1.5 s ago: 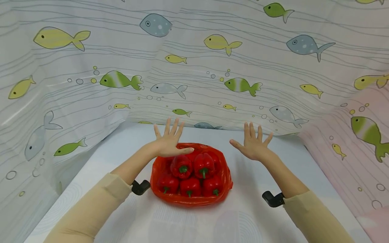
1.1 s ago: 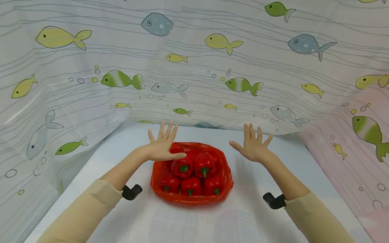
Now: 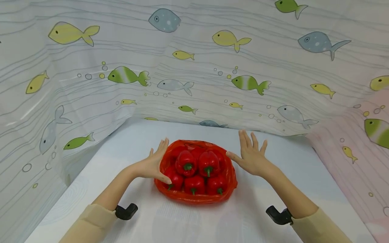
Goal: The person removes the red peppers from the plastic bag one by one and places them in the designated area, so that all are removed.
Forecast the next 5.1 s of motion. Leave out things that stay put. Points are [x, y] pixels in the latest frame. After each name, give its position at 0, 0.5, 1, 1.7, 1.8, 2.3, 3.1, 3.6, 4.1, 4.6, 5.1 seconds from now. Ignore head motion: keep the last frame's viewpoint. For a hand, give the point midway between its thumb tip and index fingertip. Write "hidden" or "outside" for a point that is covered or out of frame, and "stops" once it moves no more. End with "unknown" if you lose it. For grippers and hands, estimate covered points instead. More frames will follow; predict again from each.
red bell pepper: [208, 163] [208, 163] [208, 163] [206, 162] [207, 162] [207, 163] [211, 158] [219, 156] [230, 155] [241, 152] [256, 150]
left hand: [166, 160] [164, 170] [164, 173] stops

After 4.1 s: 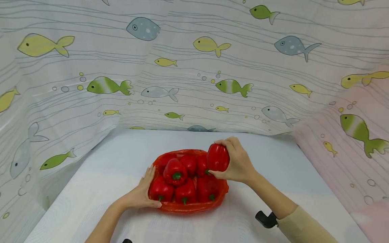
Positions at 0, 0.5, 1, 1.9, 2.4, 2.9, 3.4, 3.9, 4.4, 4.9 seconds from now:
red bell pepper: [218, 158] [229, 154] [244, 151] [254, 148] [245, 152] [240, 157] [236, 160] [234, 159] stops
right hand: [210, 157] [222, 153] [236, 150] [249, 148] [239, 153] [233, 156] [229, 159] [229, 158] [233, 154] [223, 152]

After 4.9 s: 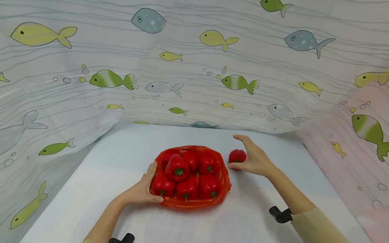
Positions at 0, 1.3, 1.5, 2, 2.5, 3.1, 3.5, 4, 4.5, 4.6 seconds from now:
red bell pepper: [177, 168] [177, 168] [177, 168] [177, 168] [177, 168] [177, 166] [178, 166] [178, 165] [180, 161] [183, 160]
right hand: [228, 151] [189, 152] [183, 153] [172, 153] [168, 153] [167, 158] [169, 163] [168, 164] [171, 162] [174, 161]

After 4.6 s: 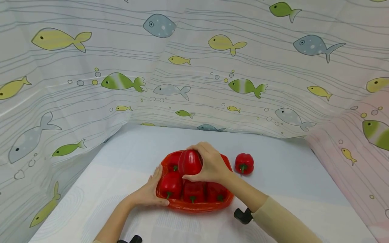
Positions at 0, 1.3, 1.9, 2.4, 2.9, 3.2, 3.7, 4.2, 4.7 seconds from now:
red bell pepper: [190, 163] [217, 156] [232, 153] [247, 153] [263, 151] [270, 151] [272, 154] [267, 166] [265, 166]
right hand: [182, 164] [210, 155] [226, 152] [241, 152] [258, 149] [267, 151] [268, 154] [263, 164] [259, 164]

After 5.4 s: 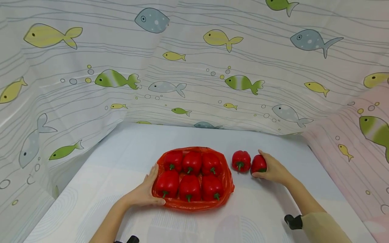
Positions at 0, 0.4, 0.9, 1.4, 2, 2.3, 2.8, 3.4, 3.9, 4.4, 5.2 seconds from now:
red bell pepper: [212, 187] [212, 187] [212, 187] [212, 187] [212, 187] [212, 187] [212, 187] [212, 187] [209, 185] [208, 187] [212, 178]
right hand: [253, 163] [258, 159] [252, 154] [239, 152] [231, 151] [223, 151] [214, 153] [202, 173] [200, 184] [199, 190] [204, 180]

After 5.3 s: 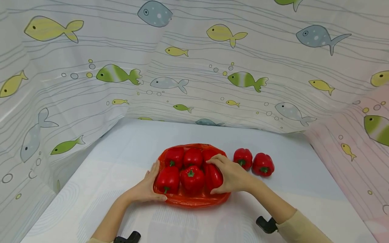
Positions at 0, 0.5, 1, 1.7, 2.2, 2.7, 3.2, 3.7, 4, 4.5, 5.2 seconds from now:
red bell pepper: [213, 176] [216, 170] [222, 162] [236, 158] [250, 159] [266, 159] [284, 157] [293, 160] [289, 163] [281, 168] [282, 167]
right hand: [205, 178] [207, 172] [213, 163] [229, 158] [243, 159] [259, 159] [278, 157] [287, 159] [283, 163] [278, 169] [277, 164]

